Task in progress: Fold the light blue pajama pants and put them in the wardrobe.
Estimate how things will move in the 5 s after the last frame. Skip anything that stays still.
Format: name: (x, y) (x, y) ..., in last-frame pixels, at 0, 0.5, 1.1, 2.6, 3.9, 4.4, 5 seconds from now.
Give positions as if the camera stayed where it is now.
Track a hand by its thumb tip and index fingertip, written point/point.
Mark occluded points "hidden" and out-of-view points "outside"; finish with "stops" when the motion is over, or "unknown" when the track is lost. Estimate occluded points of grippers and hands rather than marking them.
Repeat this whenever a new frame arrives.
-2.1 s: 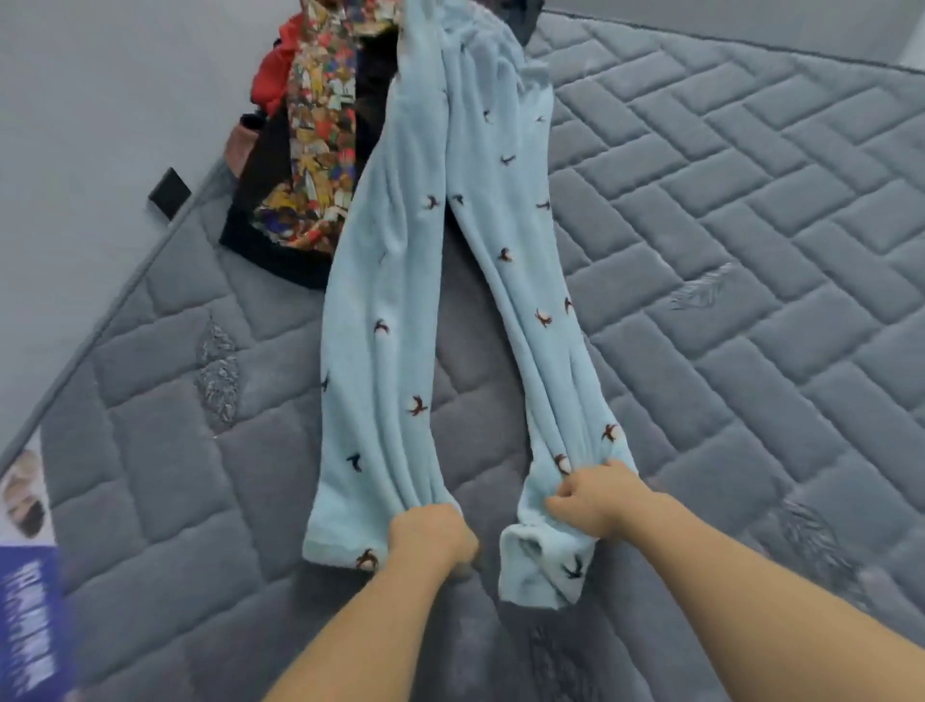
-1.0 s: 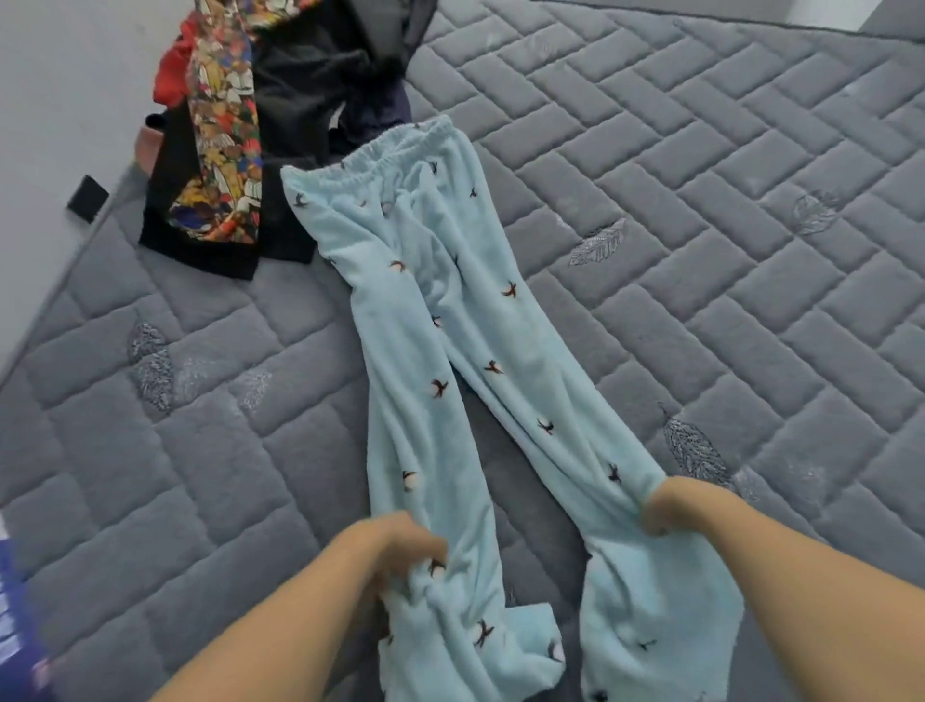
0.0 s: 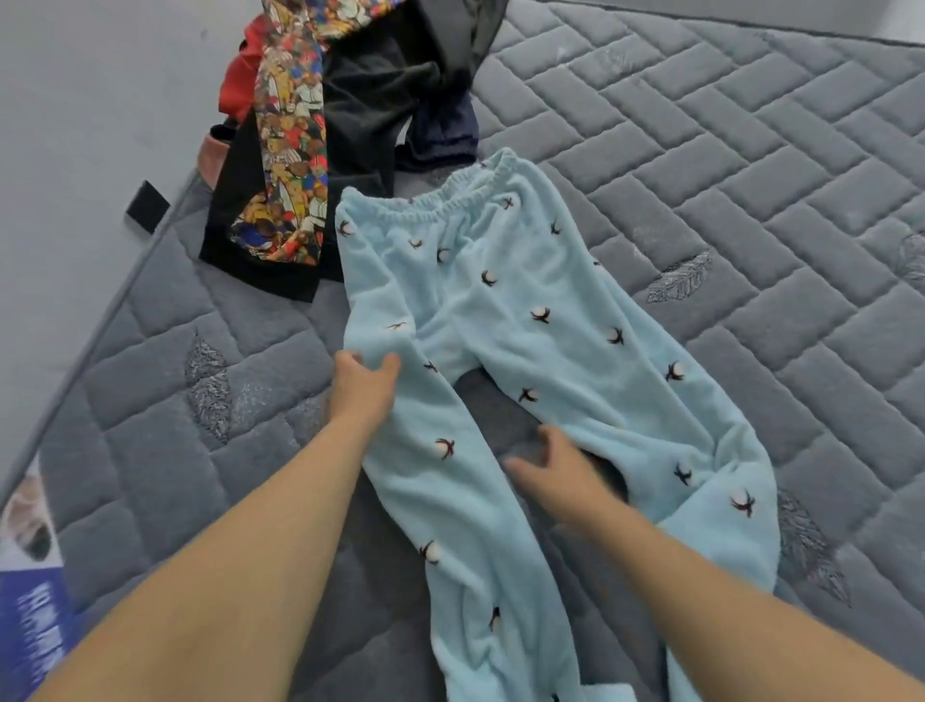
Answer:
light blue pajama pants: (499, 362) (476, 361) (464, 368) (487, 365) (496, 546) (498, 465) (688, 545)
left hand: (391, 353)/(364, 362) (265, 413)/(272, 431) (310, 480)/(320, 485) (350, 402)/(303, 389) outside outside outside
right hand: (510, 466)/(537, 434) (359, 644)/(341, 601) (370, 472)/(377, 469) (470, 462)/(479, 459) outside (727, 651)/(755, 608) outside

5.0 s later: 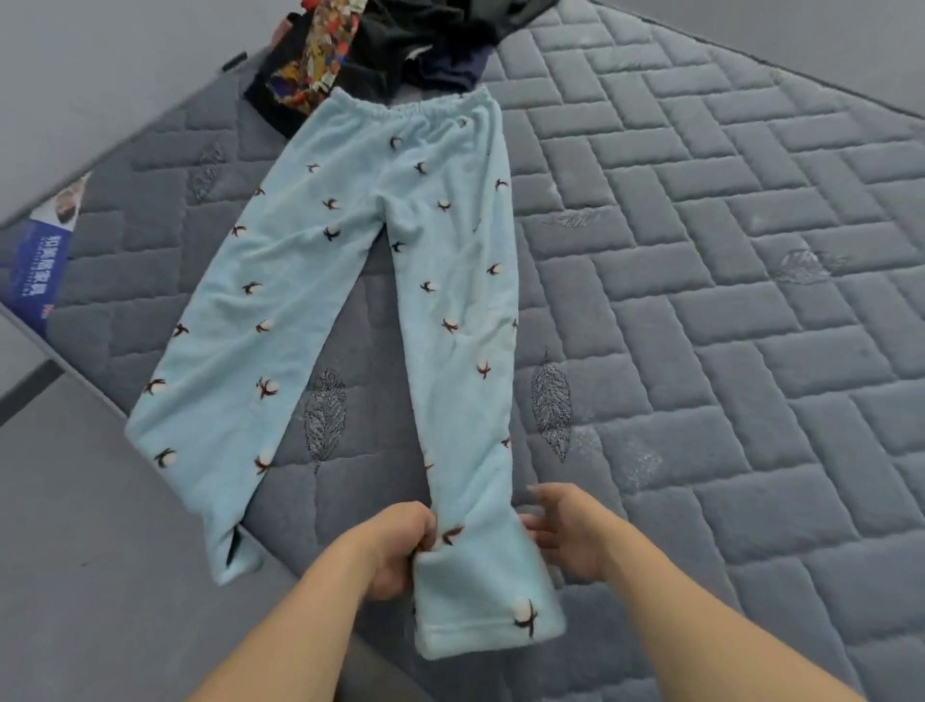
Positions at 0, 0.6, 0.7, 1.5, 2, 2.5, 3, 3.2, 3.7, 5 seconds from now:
light blue pajama pants: (405, 290) (420, 316) (419, 312) (400, 307) (367, 299) (366, 294) (480, 338) (488, 344) (495, 351) (479, 308)
left hand: (424, 555)/(466, 550) (470, 529)/(477, 524) (479, 494)/(485, 475) (339, 520)/(345, 524) (142, 440)/(128, 422) (224, 360)/(226, 379) (550, 426)/(554, 425) (505, 444)/(503, 439) (515, 412)/(517, 404) (418, 252)/(422, 232)
right hand: (525, 496)/(515, 505) (583, 536)/(575, 539) (591, 521)/(566, 525) (533, 524)/(553, 507) (201, 516)/(217, 520) (293, 493)/(283, 504) (588, 532)/(586, 542) (567, 474)/(564, 492) (585, 471)/(581, 483) (497, 300)/(526, 289)

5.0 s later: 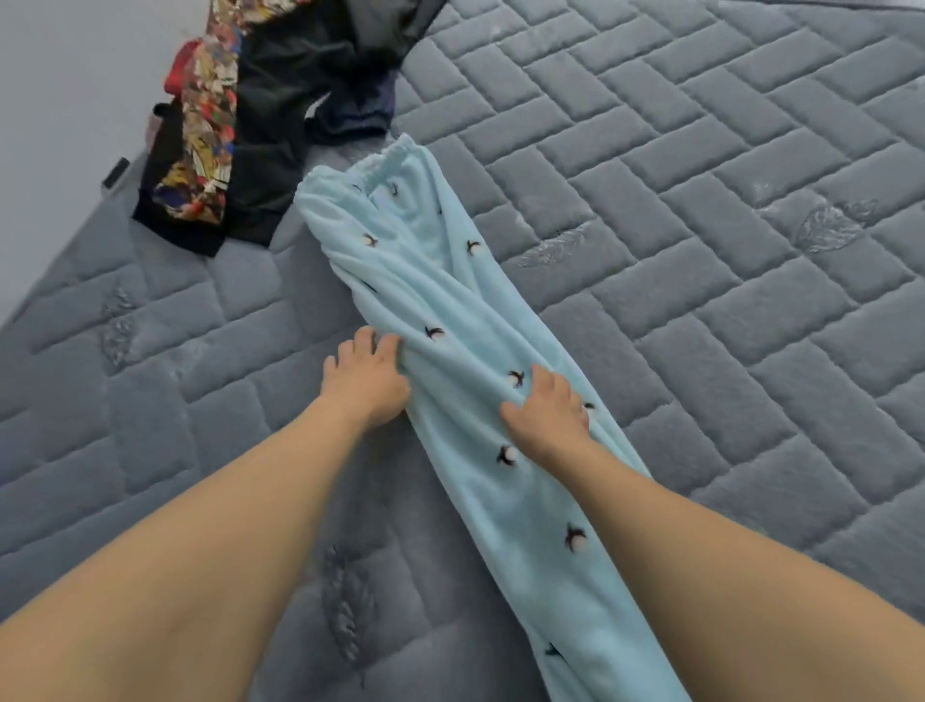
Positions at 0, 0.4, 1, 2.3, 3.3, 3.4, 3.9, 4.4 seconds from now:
light blue pajama pants: (484, 398) (458, 359) (451, 339) (424, 322) (430, 323) (430, 310) (445, 344) (480, 395)
left hand: (395, 373)/(392, 340) (363, 232)/(375, 203) (412, 215)/(408, 185) (354, 241)/(329, 263) (386, 208)/(390, 167) (397, 283)/(408, 233) (403, 355)/(408, 282) (423, 394)/(379, 377)
right hand: (509, 402)/(536, 370) (440, 303)/(462, 309) (497, 273)/(507, 291) (496, 272)/(510, 290) (497, 275)/(508, 292) (497, 275)/(508, 292) (496, 271)/(511, 287) (578, 453)/(619, 429)

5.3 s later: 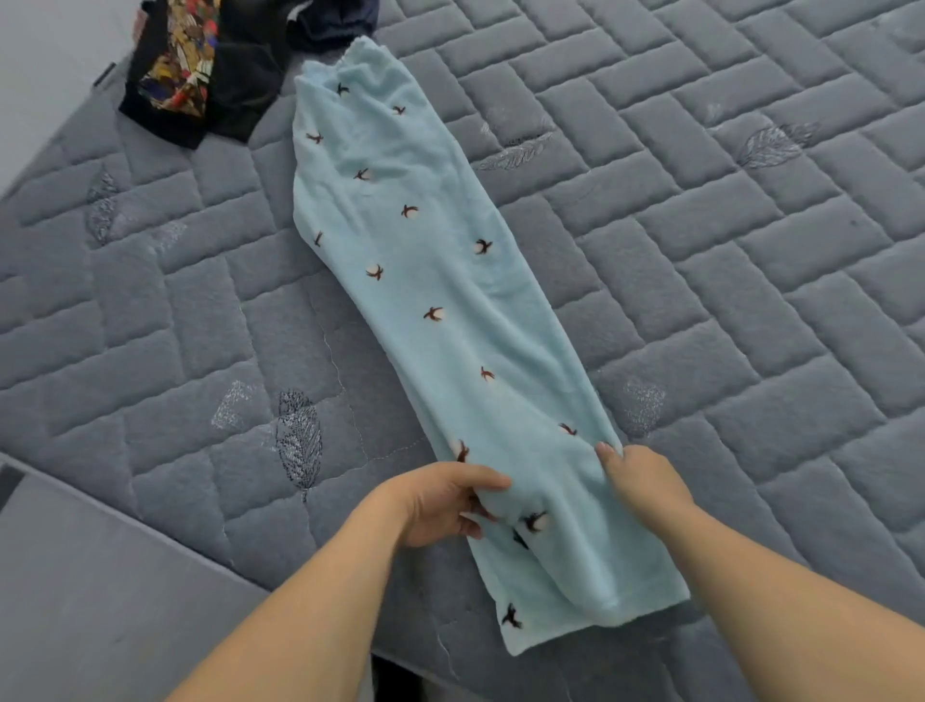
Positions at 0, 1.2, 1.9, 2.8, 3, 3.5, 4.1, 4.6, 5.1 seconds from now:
light blue pajama pants: (455, 333) (459, 323) (418, 294) (389, 237) (385, 213) (391, 217) (406, 243) (394, 232) (401, 275)
left hand: (511, 488)/(520, 486) (528, 563)/(530, 543) (340, 300)/(337, 307) (322, 127)/(321, 141) (325, 128)/(323, 144) (340, 190)/(353, 165) (367, 247)/(345, 180) (394, 349)/(402, 292) (366, 381)/(375, 368)
right hand: (603, 441)/(616, 471) (627, 535)/(633, 538) (480, 215)/(481, 291) (405, 136)/(435, 142) (407, 136)/(435, 149) (412, 138)/(437, 147) (408, 129)/(433, 119) (437, 258)/(458, 228) (477, 330)/(479, 327)

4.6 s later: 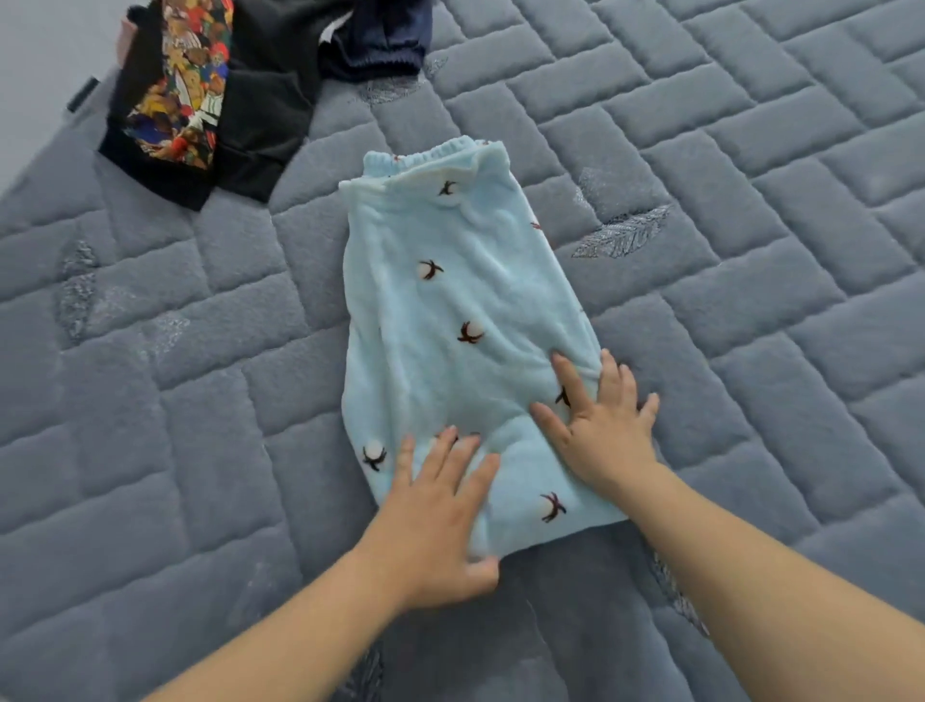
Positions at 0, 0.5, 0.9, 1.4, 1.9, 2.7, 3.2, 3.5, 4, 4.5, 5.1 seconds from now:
light blue pajama pants: (477, 362) (488, 421) (514, 557) (498, 482) (492, 484) (400, 573) hidden hidden hidden hidden hidden
left hand: (489, 553)/(490, 449) (451, 604)/(464, 584) (380, 574)/(390, 532) (431, 386)/(372, 385) (413, 382)/(377, 386) (197, 546)/(231, 577) unknown
right hand: (536, 400)/(558, 349) (601, 520)/(593, 497) (652, 412)/(682, 533) (540, 383)/(586, 394) (533, 379)/(578, 395) (402, 456)/(442, 480) unknown

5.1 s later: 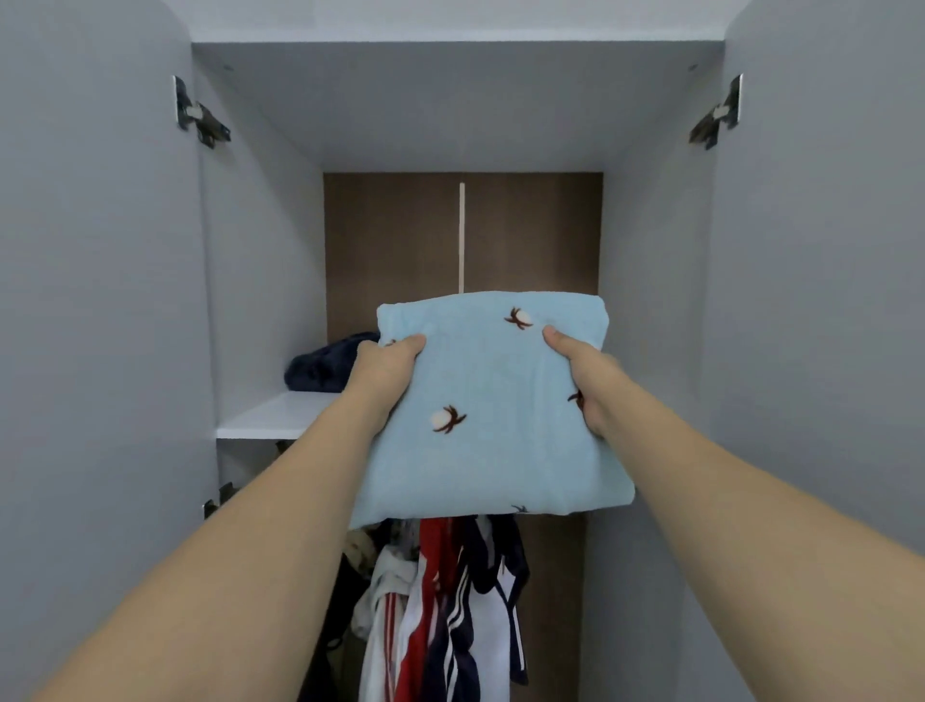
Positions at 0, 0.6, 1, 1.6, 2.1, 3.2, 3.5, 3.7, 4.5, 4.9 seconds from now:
light blue pajama pants: (491, 408) (537, 381) (545, 395) (566, 385) (565, 381) (564, 364) (564, 364) (564, 364) (564, 364) hidden
left hand: (422, 333)/(394, 348) (501, 328)/(472, 317) (538, 366)/(519, 367) (547, 363)/(537, 367) (546, 358)/(535, 361) (546, 331)/(533, 313) (546, 335)/(529, 310) (562, 336)/(546, 301) (890, 334)/(839, 214) unknown
right hand: (536, 330)/(549, 348) (564, 331)/(585, 343) (568, 349)/(574, 347) (575, 353)/(581, 359) (572, 353)/(578, 354) (587, 329)/(596, 324) (598, 343)/(605, 336) (628, 347)/(641, 334) outside unknown

